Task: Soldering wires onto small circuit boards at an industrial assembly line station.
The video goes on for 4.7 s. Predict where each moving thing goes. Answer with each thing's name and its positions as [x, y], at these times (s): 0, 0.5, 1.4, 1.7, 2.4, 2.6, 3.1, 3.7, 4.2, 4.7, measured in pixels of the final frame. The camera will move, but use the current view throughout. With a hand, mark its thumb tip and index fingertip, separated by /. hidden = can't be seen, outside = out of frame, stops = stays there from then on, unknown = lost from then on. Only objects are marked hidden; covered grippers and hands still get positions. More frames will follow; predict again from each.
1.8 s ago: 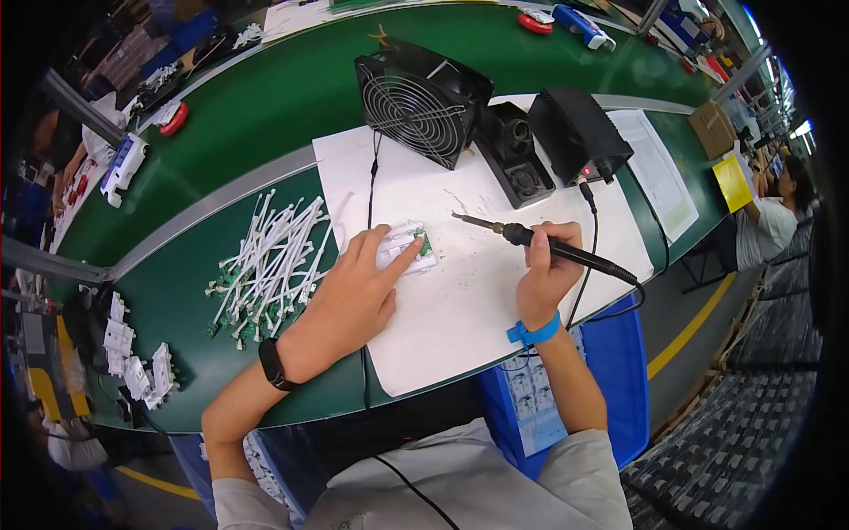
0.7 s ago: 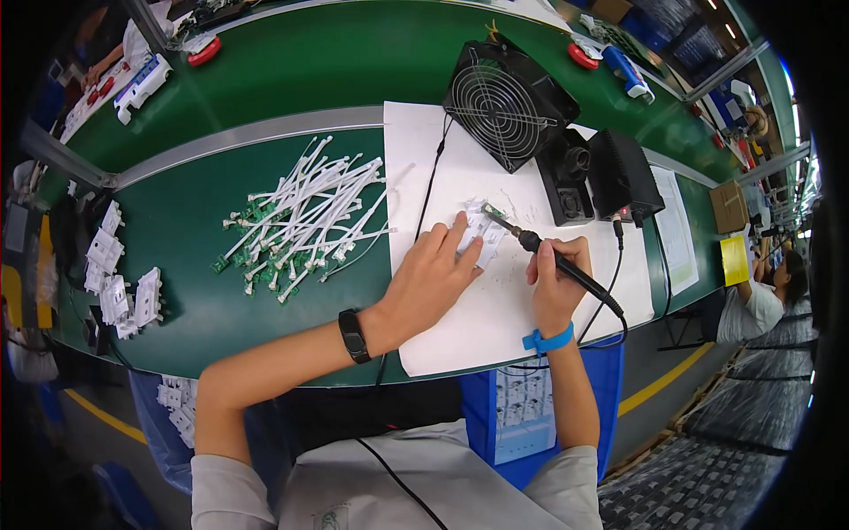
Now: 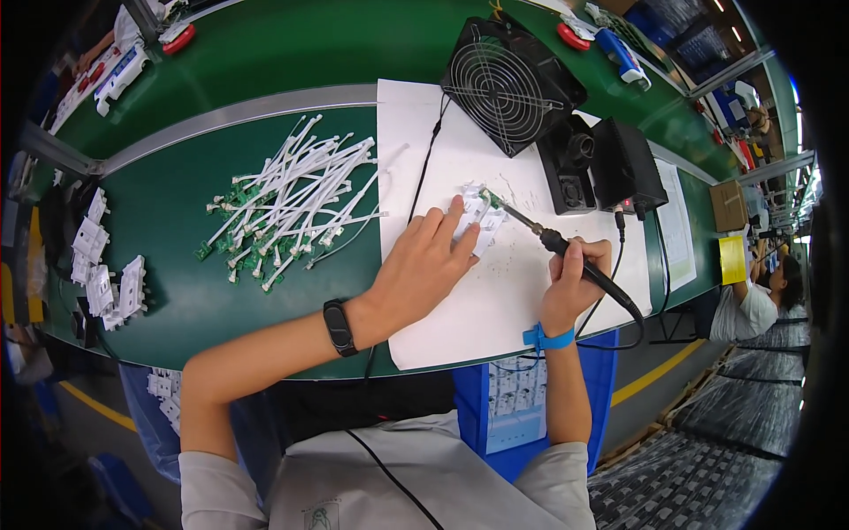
black soldering iron: [562, 249] [562, 253] [622, 220] [619, 162] [621, 168] stops
white plastic housing with wired circuit board: [476, 220] [478, 219] [478, 216] [473, 216] [483, 164] [362, 69] [65, 136] stops
white plastic housing: [131, 285] [131, 285] [131, 285] [131, 285] [131, 285] [131, 285] [131, 285] [139, 285] [164, 259] [163, 227]
small green circuit board with white cable: hidden hidden hidden hidden hidden hidden hidden [272, 185] [252, 180] [242, 164]
right hand: [571, 239]/[573, 250] [564, 237]/[567, 252] [640, 213]/[632, 232] [608, 144]/[608, 157] [570, 189]/[576, 195] [573, 226]/[579, 221] [468, 225]/[475, 205] [263, 203]/[263, 188] [268, 188]/[274, 182] [271, 181]/[273, 184]

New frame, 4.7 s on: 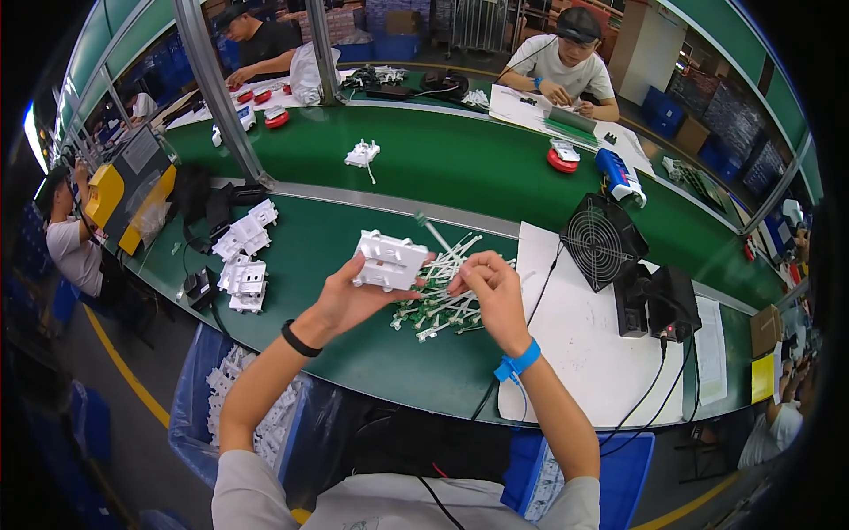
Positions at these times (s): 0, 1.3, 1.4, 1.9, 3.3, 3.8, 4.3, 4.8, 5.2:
black soldering iron: [666, 301] [666, 301] [666, 301] [666, 301] [666, 301] [666, 301] [665, 301] [679, 336] [626, 353]
white plastic housing: [390, 261] [447, 336] [445, 338] [443, 342] [485, 322] [541, 309] [561, 330] [561, 327] [550, 334]
small green circuit board with white cable: [447, 249] [457, 311] [454, 312] [455, 312] [502, 314] [552, 307] [569, 336] [570, 329] [560, 338]
left hand: [368, 246]/[413, 248] [445, 277]/[475, 329] [445, 280]/[473, 332] [445, 291]/[460, 352] [494, 314]/[494, 303] [547, 307]/[544, 297] [566, 334]/[565, 313] [555, 342]/[565, 307] [531, 350]/[557, 335]
right hand: [465, 267]/[463, 269] [473, 331]/[464, 302] [471, 331]/[463, 303] [474, 326]/[468, 311] [510, 319]/[509, 312] [540, 339]/[545, 324] [648, 287]/[652, 290] [673, 322]/[674, 329] [623, 346]/[627, 355]

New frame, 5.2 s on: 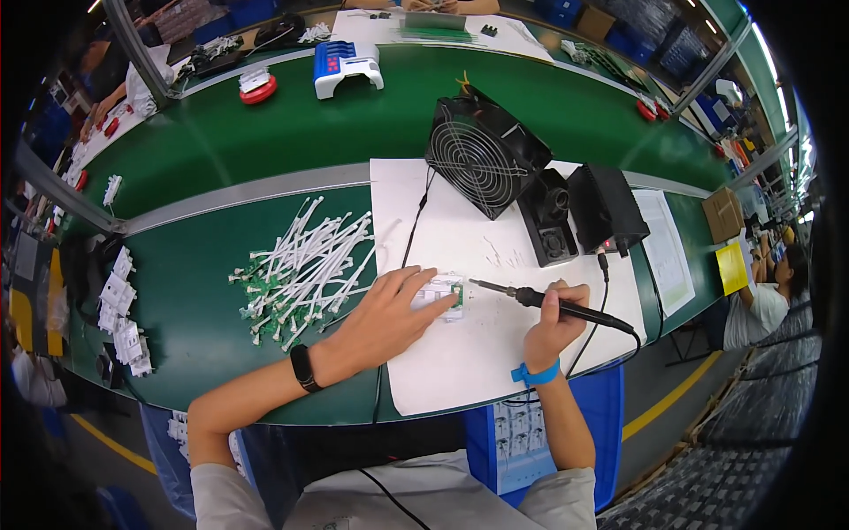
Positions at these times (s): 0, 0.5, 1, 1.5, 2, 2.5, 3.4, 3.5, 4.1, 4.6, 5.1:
black soldering iron: [549, 303] [541, 303] [538, 309] [533, 307] [534, 308] [546, 309] [537, 315] [536, 316] [539, 310] [584, 292] [567, 289]
white plastic housing: [439, 297] [439, 296] [439, 297] [441, 297] [439, 297] [440, 297] [433, 289] [433, 289] [433, 288] [461, 270] [463, 276]
small green circuit board with white cable: [456, 294] [456, 295] [457, 296] [457, 297] [456, 297] [456, 297] [449, 290] [449, 290] [449, 289] [473, 262] [477, 262]
left hand: [424, 318]/[450, 293] [421, 317]/[449, 297] [420, 318]/[447, 297] [418, 318]/[448, 297] [422, 318]/[449, 294] [423, 318]/[450, 292] [413, 309]/[447, 286] [412, 308]/[447, 286] [413, 308]/[447, 285] [454, 296]/[467, 266] [443, 302]/[459, 274]
right hand: [546, 287]/[555, 297] [538, 289]/[547, 301] [533, 297]/[545, 306] [533, 298]/[544, 307] [532, 297]/[543, 307] [546, 299]/[555, 307] [518, 311]/[530, 315] [516, 312]/[529, 316] [523, 300]/[534, 308] [577, 284]/[582, 282] [565, 281]/[572, 283]

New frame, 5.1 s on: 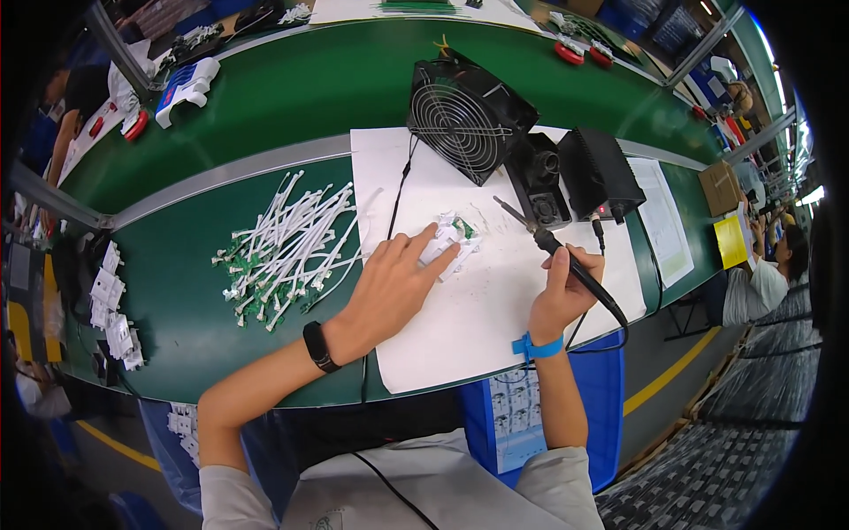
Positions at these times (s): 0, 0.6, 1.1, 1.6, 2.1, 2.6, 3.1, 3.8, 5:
black soldering iron: [560, 253] [534, 277] [529, 271] [530, 267] [538, 256] [554, 271] [553, 279] [548, 279] [600, 178]
small green circuit board with white cable: [464, 229] [441, 229] [434, 232] [436, 232] [434, 231] [442, 229] [443, 227] [445, 228] [417, 232]
left hand: [431, 272]/[446, 243] [450, 292]/[451, 256] stops
right hand: [558, 247]/[565, 249] [532, 265]/[545, 275] [520, 262]/[535, 269] [524, 252]/[538, 268] [540, 241]/[548, 258] [557, 262]/[564, 275] [552, 267]/[563, 280] [549, 264]/[558, 280] [590, 159]/[592, 174]

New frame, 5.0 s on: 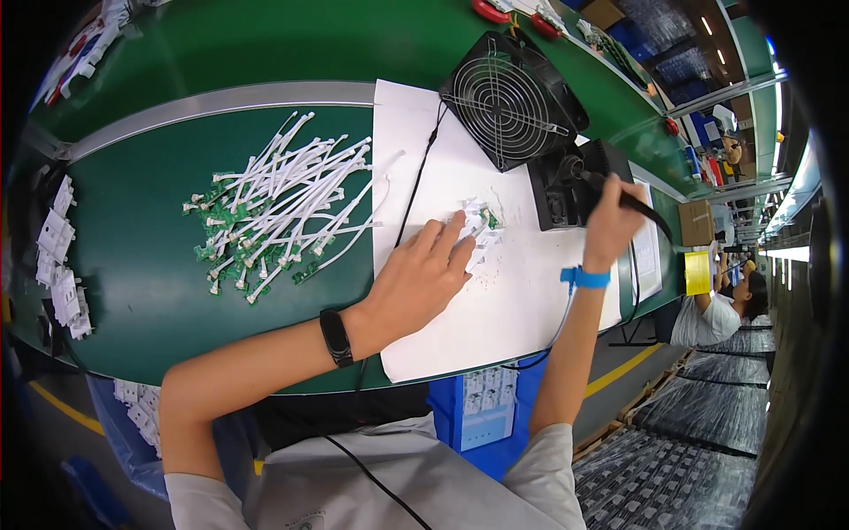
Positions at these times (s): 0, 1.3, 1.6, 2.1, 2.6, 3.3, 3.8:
black soldering iron: [617, 193] [600, 188] stops
white plastic housing: [479, 233] [37, 153] hidden hidden hidden hidden hidden
white plastic housing: [56, 235] [56, 235] [56, 235] [56, 225] [81, 207] [168, 280] [176, 282]
small green circuit board with white cable: hidden hidden hidden [254, 199] [323, 94] [235, 222] [243, 225]
left hand: [461, 276]/[467, 239] [200, 82]/[175, 57] [101, 155]/[69, 140] [78, 216]/[56, 192] [71, 175]/[107, 135] [140, 220]/[209, 186] [152, 222]/[232, 194]
right hand: [614, 174]/[611, 188] [506, 267]/[493, 267] [391, 269]/[381, 265] [257, 204]/[256, 197] [325, 111]/[328, 116] [245, 232]/[259, 226] [260, 239]/[266, 233]

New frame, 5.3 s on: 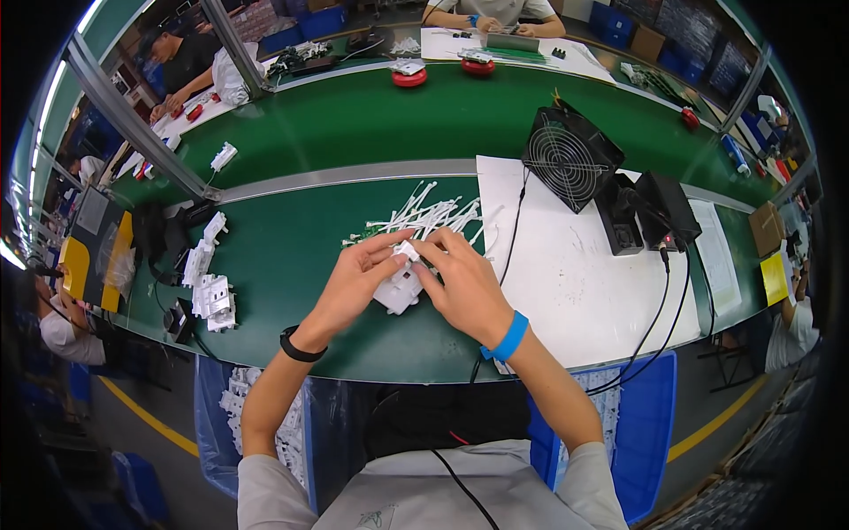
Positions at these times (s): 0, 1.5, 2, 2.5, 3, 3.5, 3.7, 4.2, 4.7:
black soldering iron: [654, 215] [654, 215] [665, 219] [629, 259] [616, 269] [615, 272] [615, 270] [624, 284] [616, 285]
white plastic housing: [399, 280] [542, 273] [553, 262] [543, 254] [542, 253] [540, 253] [541, 252] [546, 251] [549, 246]
small green circuit board with white cable: [414, 257] [548, 269] [558, 265] [549, 257] stops
left hand: [402, 258]/[412, 232] [540, 266]/[541, 215] [552, 269]/[550, 244] [534, 279]/[544, 251] [533, 282]/[547, 258] [531, 283]/[547, 258] stops
right hand: [418, 271]/[414, 245] [638, 224]/[649, 228] [660, 207]/[661, 207] [631, 247]/[632, 258] [616, 256]/[618, 269] [610, 261]/[614, 271] [612, 257]/[616, 271] [621, 273]/[627, 282] [606, 275]/[613, 283]

